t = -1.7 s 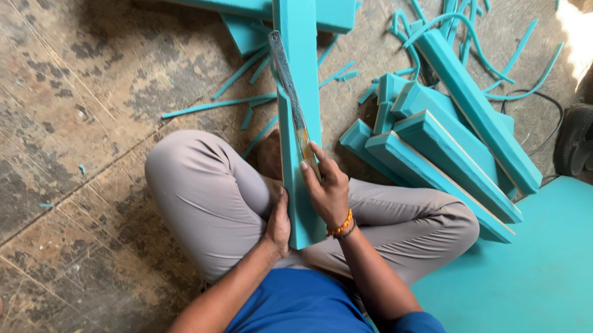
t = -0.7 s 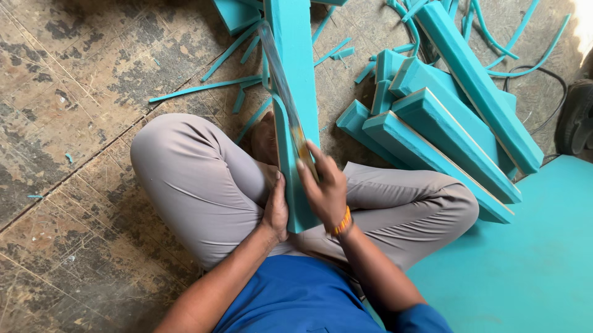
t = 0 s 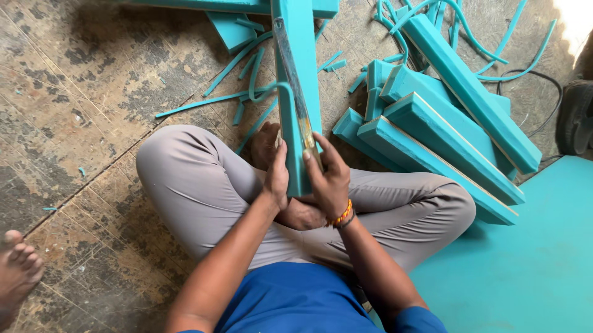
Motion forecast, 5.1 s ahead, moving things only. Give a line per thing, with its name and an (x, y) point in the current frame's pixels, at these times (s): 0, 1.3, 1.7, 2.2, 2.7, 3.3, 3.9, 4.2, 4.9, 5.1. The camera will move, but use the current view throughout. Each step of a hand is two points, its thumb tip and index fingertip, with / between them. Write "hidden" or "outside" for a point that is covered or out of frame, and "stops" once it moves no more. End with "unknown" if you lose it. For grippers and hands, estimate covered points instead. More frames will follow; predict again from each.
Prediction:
hacksaw blade knife with yellow band: (297, 97) (289, 108) (290, 121) (295, 162) (295, 176) (313, 51) (330, 12) outside outside outside
tapered turquoise foam-covered block: (300, 79) (298, 75) (298, 74) (295, 77) (294, 76) (281, 47) (343, 12) (479, 38) (395, 13) (333, 8)
long thin turquoise foam strip: (254, 83) (239, 93) (235, 107) (226, 123) (241, 132) (236, 202) (213, 167) (59, 141) stops
left hand: (281, 143)/(307, 144) (274, 146)/(301, 143) (274, 142)/(300, 141) (276, 142)/(300, 142) (256, 137)/(302, 134) (237, 142)/(270, 121) (220, 139)/(244, 136) (314, 60)/(286, 50) (311, 145)/(269, 66) (251, 128)/(199, 21)
right hand: (307, 157)/(316, 135) (302, 167)/(310, 144) (302, 180)/(310, 156) (306, 218)/(313, 193) (311, 239)/(317, 214) (313, 112)/(311, 106) (329, 83)/(340, 72) (463, 53)/(477, 54) (374, 45)/(373, 36) (313, 28)/(312, 24)

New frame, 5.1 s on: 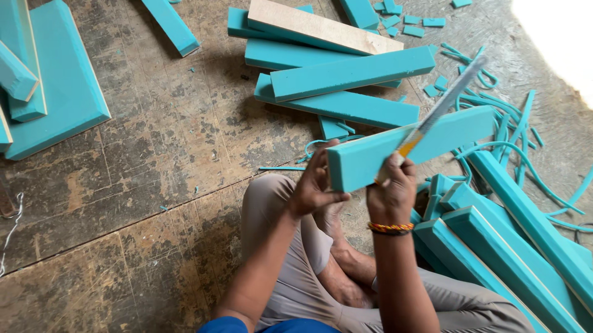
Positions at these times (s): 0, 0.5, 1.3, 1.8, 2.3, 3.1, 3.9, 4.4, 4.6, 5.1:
hacksaw blade knife with yellow band: (434, 116) (401, 136) (386, 159) (340, 150) (332, 137) (331, 157) (447, 155) (470, 159) (471, 147) (387, 119)
tapered turquoise foam-covered block: (412, 146) (389, 159) (386, 150) (383, 154) (385, 159) (383, 160) (385, 152) (338, 101) (352, 119) (370, 218)
short turquoise foam offcut: hidden hidden hidden hidden hidden hidden hidden (294, 117) (303, 94) (343, 153)
left hand: (348, 201)/(336, 140) (338, 192)/(327, 147) (303, 136)/(325, 135) (305, 143)/(323, 137) (305, 149)/(325, 143) (303, 147)/(333, 143) (360, 177)/(336, 132) (285, 84)/(318, 53) (300, 79)/(335, 50) (349, 116)/(382, 115)
right hand: (397, 156)/(397, 155) (378, 162)/(378, 160) (373, 208)/(373, 198) (336, 219)/(350, 195) (335, 199)/(345, 176) (335, 224)/(345, 200) (418, 215)/(433, 199) (432, 222)/(442, 210) (427, 226)/(443, 209) (379, 191)/(398, 165)

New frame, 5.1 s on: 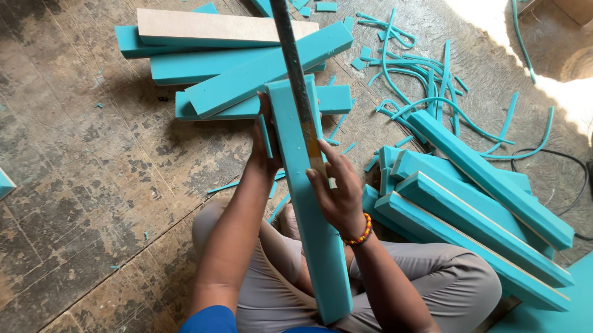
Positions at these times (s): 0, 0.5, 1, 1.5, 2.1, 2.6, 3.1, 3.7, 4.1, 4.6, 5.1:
hacksaw blade knife with yellow band: (299, 91) (287, 69) (285, 73) (290, 90) (293, 128) (298, 142) (323, 145) (331, 131) (322, 123) (319, 135) (317, 144)
tapered turquoise foam-covered block: (310, 199) (314, 202) (310, 197) (312, 197) (308, 191) (309, 184) (325, 193) stops
short turquoise foam offcut: (266, 136) (274, 136) (271, 135) (273, 135) (269, 133) (268, 135) (300, 199) (294, 233) (294, 246) stops
long thin turquoise foam strip: hidden hidden hidden hidden (281, 103) (275, 129) (311, 120) (318, 109) (313, 112) (311, 125) (311, 143)
left hand: (260, 94)/(297, 82) (272, 98)/(297, 98) (269, 96)/(296, 93) (271, 98)/(299, 90) (268, 96)/(298, 100) (265, 101)/(295, 97) (298, 168)/(321, 168) (303, 197)/(314, 207) (303, 212)/(329, 215) stops
right hand: (310, 171)/(322, 141) (302, 137)/(311, 108) (303, 139)/(309, 112) (310, 156)/(315, 130) (312, 193)/(316, 167) (315, 207)/(319, 182) (332, 204)/(339, 185) (336, 174)/(342, 159) (328, 162)/(335, 149) (326, 171)/(332, 158) (324, 184)/(332, 170)

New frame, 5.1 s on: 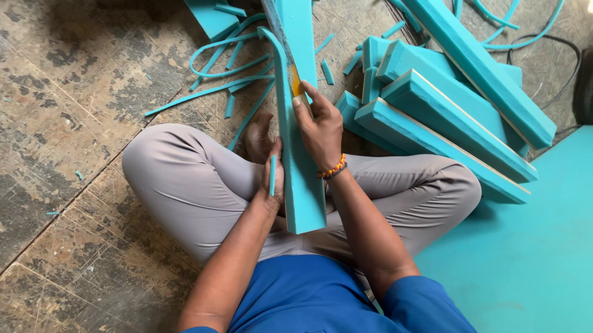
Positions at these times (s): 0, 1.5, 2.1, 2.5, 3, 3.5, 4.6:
hacksaw blade knife with yellow band: (285, 48) (283, 76) (281, 79) (285, 109) (284, 122) (280, 98) (288, 143)
tapered turquoise foam-covered block: (300, 109) (295, 74) (294, 77) (294, 80) stops
long thin turquoise foam strip: (277, 46) (264, 37) (263, 56) (246, 63) (233, 88) (228, 85) (222, 89)
right hand: (298, 105)/(307, 85) (297, 133)/(306, 110) (298, 136)/(307, 114) (301, 165)/(308, 144) (303, 178)/(308, 157) (299, 150)/(304, 127) (307, 205)/(311, 181)

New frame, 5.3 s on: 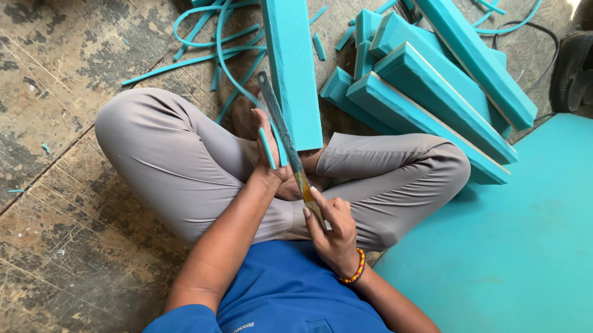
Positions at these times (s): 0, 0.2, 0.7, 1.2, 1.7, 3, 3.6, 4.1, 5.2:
hacksaw blade knife with yellow band: (289, 150) (292, 141) (343, 6) outside outside outside outside outside outside
tapered turquoise foam-covered block: (292, 51) (289, 45) (290, 19) outside (354, 12) (289, 12) stops
short turquoise foam offcut: (267, 148) (260, 152) (253, 150) (241, 111) hidden hidden hidden hidden hidden
long thin turquoise foam strip: (220, 48) (213, 53) (227, 58) (228, 11) (223, 43) stops
left hand: (253, 109)/(297, 104) (249, 106)/(302, 102) (269, 113)/(290, 103) (242, 64)/(206, 42) (259, 47)/(254, 40) outside outside outside (180, 3)/outside
right hand: (306, 211)/(312, 186) (311, 205)/(316, 181) (339, 79)/(335, 73) (371, 34)/(379, 32) (357, 34)/(359, 37) (227, 103)/(226, 62) (200, 71)/(203, 28) (229, 111)/(229, 68) (348, 81)/(379, 50)

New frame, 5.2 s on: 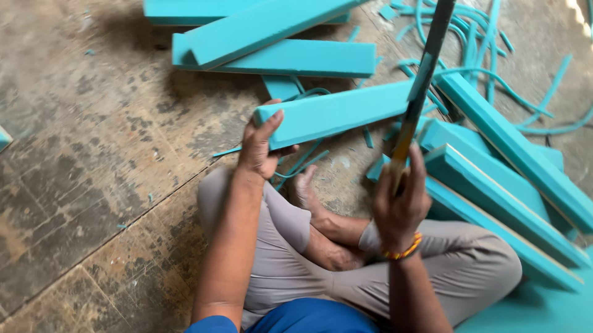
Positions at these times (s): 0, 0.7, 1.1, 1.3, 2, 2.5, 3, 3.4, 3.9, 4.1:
hacksaw blade knife with yellow band: (419, 93) (524, 153) (530, 142) (549, 132) (486, 134) (501, 105) (399, 101) (383, 89) (379, 73) (379, 68)
tapered turquoise foam-covered block: (343, 111) (383, 73) (512, 145) stops
long turquoise foam-covered block: (269, 20) (269, 20) (269, 20) (269, 20) (322, 26) (363, 116) (358, 184) (354, 184) stops
left hand: (273, 112)/(277, 100) (299, 120)/(300, 84) (440, 94)/(421, 86) (365, 79)/(353, 65) (300, 62)/(278, 30) (362, 174)/(347, 154) (359, 234)/(355, 203) (333, 207)/(359, 224) (333, 203)/(356, 217) (333, 204)/(357, 217)
right hand: (389, 166)/(414, 146) (473, 199)/(515, 187) (482, 203)/(522, 190) (490, 198)/(520, 185) (456, 186)/(454, 176) (459, 172)/(457, 160) (379, 145)/(394, 133) (375, 126)/(387, 113) (372, 108)/(383, 98) (373, 101)/(384, 91)

